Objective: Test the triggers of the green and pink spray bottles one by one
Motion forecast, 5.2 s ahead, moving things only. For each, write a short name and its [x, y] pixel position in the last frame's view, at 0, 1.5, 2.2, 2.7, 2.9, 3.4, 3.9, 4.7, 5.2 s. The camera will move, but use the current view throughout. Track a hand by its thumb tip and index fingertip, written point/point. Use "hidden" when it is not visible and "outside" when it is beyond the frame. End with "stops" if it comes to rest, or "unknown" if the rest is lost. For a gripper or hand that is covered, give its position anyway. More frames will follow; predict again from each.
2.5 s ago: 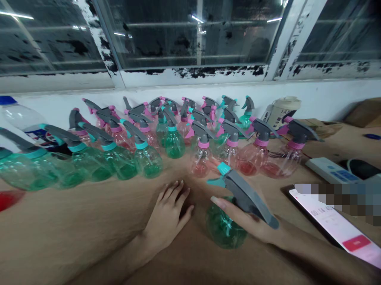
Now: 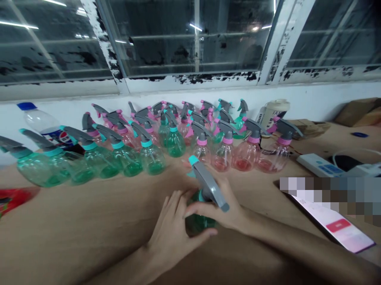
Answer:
green spray bottle: [202, 202] [175, 150] stops
pink spray bottle: [201, 148] [204, 158] [237, 197] [235, 202] [237, 204] [237, 191] [234, 185] [235, 193] hidden
left hand: [213, 228]/[201, 196] [183, 159]/[163, 147] [188, 183]/[180, 168] [232, 229]/[221, 189] [233, 236]/[224, 193] [202, 209]/[199, 180] [202, 208]/[198, 184] [201, 208]/[202, 188] [193, 197]/[199, 191]
right hand: [182, 208]/[184, 172] [198, 162]/[207, 153] [233, 213]/[234, 176] [235, 201]/[229, 166] [230, 194]/[227, 180] [229, 176]/[222, 174] [226, 174]/[219, 174] [231, 184]/[223, 183] unknown

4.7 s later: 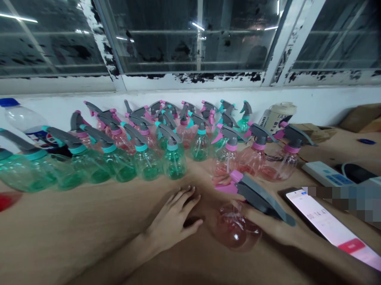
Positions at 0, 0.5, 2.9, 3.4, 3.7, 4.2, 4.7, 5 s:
pink spray bottle: [240, 214] hidden [242, 203] stops
left hand: [200, 221]/[201, 197] [191, 209]/[197, 202] [198, 213]/[197, 195] stops

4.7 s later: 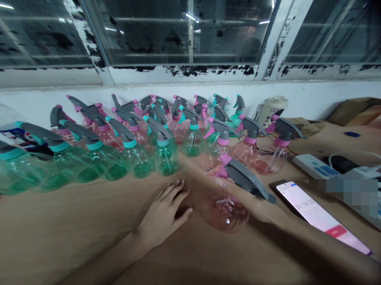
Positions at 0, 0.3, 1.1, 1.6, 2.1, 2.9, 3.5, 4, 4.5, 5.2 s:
pink spray bottle: [230, 199] [232, 200] [232, 199] [233, 202] [232, 201] [231, 209] [228, 201] [200, 163] [192, 154] [192, 151]
left hand: [190, 209]/[189, 192] [190, 209]/[189, 191] [190, 210]/[190, 191] [190, 210]/[190, 192] [190, 209]/[189, 192] [188, 208]/[188, 191] [188, 207]/[188, 192] [176, 195]/[176, 185] stops
right hand: [218, 181]/[213, 176] [218, 182]/[223, 189] [224, 183]/[222, 190] [220, 184]/[219, 186] [223, 185]/[216, 183] [221, 235]/[219, 170] [232, 223]/[240, 199] [201, 173]/[209, 156] [196, 162]/[200, 148] [223, 153]/[233, 142]

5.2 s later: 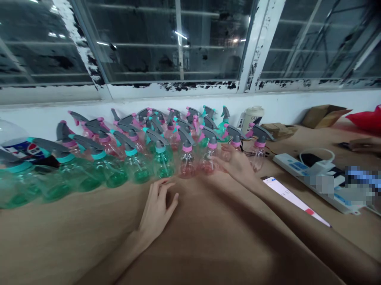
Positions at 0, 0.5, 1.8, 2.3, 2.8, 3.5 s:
pink spray bottle: [210, 153] [217, 168] [227, 202] [227, 199] [227, 196] [224, 194]
left hand: [176, 194]/[175, 186] [193, 198]/[191, 184] [231, 236]/[219, 193] [203, 219]/[201, 188] [187, 206]/[190, 193] [187, 205]/[190, 195]
right hand: [213, 156]/[222, 146] [213, 172]/[224, 159] unknown

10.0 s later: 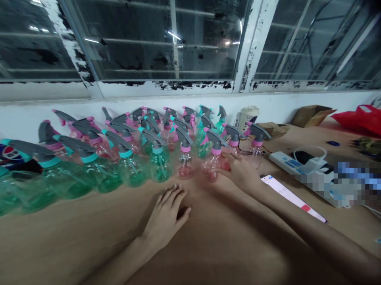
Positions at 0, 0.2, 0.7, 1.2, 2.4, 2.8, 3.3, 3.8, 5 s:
pink spray bottle: [214, 158] [211, 150] stops
pink spray bottle: [232, 147] [232, 147] [233, 149] [234, 154] [248, 178] [233, 170] [228, 169] [232, 169] [227, 171]
right hand: [217, 166]/[220, 156] [213, 163]/[217, 150] [235, 153]/[235, 154] [232, 155]/[237, 149] [240, 175]/[239, 175] [225, 176]/[231, 178] [219, 176]/[223, 172] [224, 182]/[225, 175] [221, 175]/[219, 176]

